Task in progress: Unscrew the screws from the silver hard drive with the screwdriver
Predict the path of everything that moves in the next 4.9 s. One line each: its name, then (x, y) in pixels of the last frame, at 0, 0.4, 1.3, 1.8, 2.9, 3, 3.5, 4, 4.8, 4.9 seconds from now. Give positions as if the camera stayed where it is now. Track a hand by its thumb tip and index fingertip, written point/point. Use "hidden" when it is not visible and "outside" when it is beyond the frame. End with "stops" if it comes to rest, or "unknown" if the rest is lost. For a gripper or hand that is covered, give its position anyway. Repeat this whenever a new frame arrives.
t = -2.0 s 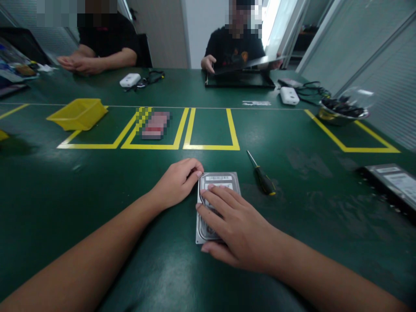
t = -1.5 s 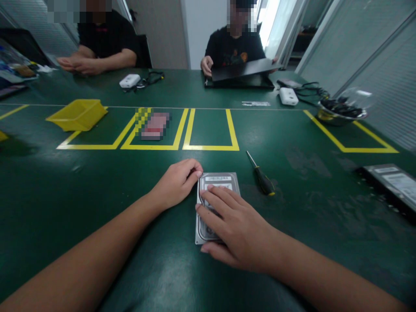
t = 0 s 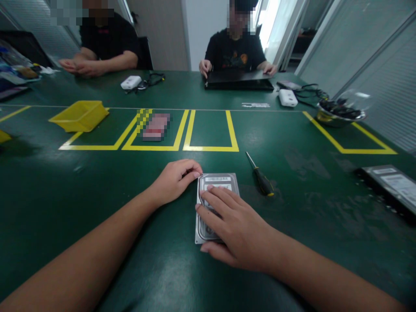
black and yellow screwdriver: (260, 179) (260, 179) (258, 166) (258, 129) (202, 141) (200, 140) (198, 142) (199, 143) (204, 143) (204, 143)

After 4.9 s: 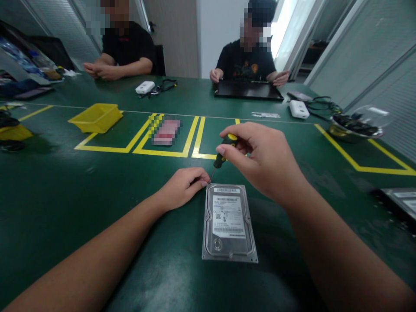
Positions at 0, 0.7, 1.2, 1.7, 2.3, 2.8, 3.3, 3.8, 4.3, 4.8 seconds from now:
black and yellow screwdriver: (221, 159) (211, 157) (212, 158) (211, 157) (215, 157) (212, 162) (215, 160) (215, 159) (221, 157) (216, 155)
right hand: (219, 147)/(220, 139) (216, 150)/(205, 140) (222, 148)/(206, 143) (222, 148)/(203, 136) (218, 149)/(210, 139) (215, 158)/(207, 152) (225, 153)/(203, 144) (223, 149)/(206, 139) (200, 157)/(219, 150) (203, 158)/(212, 148)

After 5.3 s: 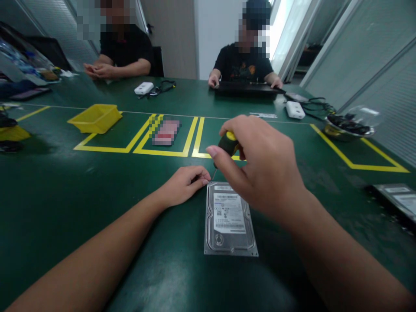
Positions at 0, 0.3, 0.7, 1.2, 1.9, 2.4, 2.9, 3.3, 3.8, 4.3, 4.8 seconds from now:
black and yellow screwdriver: (225, 148) (244, 143) (264, 168) (257, 175) (262, 175) (268, 176) (271, 173) (272, 176) (274, 175) (275, 179) (275, 179)
left hand: (207, 181)/(210, 182) (206, 181)/(209, 181) (206, 180)/(209, 182) (205, 178)/(209, 182) (206, 177)/(210, 182) (208, 174)/(210, 180) (206, 174)/(207, 178) (204, 177)/(207, 180) (204, 174)/(208, 178) (218, 177)/(218, 175) (242, 218)/(232, 177)
right hand: (213, 150)/(221, 140) (226, 149)/(235, 133) (255, 176)/(255, 150) (261, 195)/(252, 184) (264, 198)/(253, 184) (268, 194)/(257, 182) (270, 190)/(260, 179) (267, 195)/(260, 182) (266, 195)/(260, 183) (282, 206)/(278, 190) (394, 214)/(395, 219)

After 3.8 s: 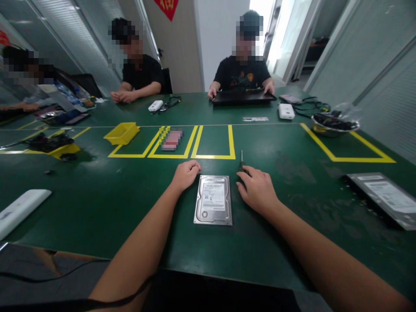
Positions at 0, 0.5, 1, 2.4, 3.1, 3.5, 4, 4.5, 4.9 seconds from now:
silver hard drive: (213, 198) (213, 198) (214, 199) (210, 198) (209, 199) (206, 200) stops
left hand: (196, 169)/(200, 172) (204, 170)/(206, 169) (219, 197)/(216, 170) (215, 195)/(216, 178) (215, 195)/(216, 178) (213, 197)/(214, 179) (212, 198)/(214, 176) (197, 166)/(199, 165) (200, 165)/(203, 169)
right hand: (240, 182)/(238, 174) (249, 188)/(250, 178) (343, 194)/(348, 198) (343, 192)/(344, 198) (303, 182)/(308, 184) (221, 182)/(219, 186) (215, 186)/(212, 187) (216, 185)/(213, 185) (218, 184)/(214, 185)

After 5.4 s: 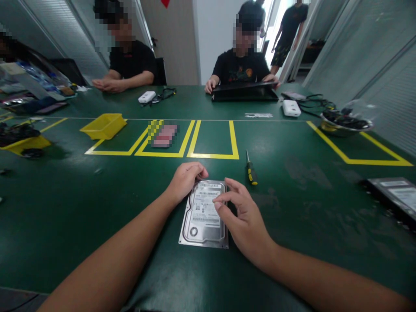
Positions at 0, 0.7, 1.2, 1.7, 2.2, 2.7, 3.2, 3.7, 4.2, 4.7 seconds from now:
left hand: (202, 168)/(206, 178) (202, 166)/(205, 174) (215, 191)/(222, 187) (215, 192)/(222, 190) (214, 192)/(222, 190) (213, 195)/(213, 197) (212, 188)/(211, 193) (217, 188)/(217, 188) (214, 185)/(219, 186) (217, 187)/(217, 189)
right hand: (217, 204)/(212, 203) (216, 203)/(211, 202) (225, 190)/(221, 191) (225, 189)/(220, 190) (225, 189)/(218, 190) (223, 192)/(218, 194) (215, 208)/(212, 210) (209, 224)/(210, 225) stops

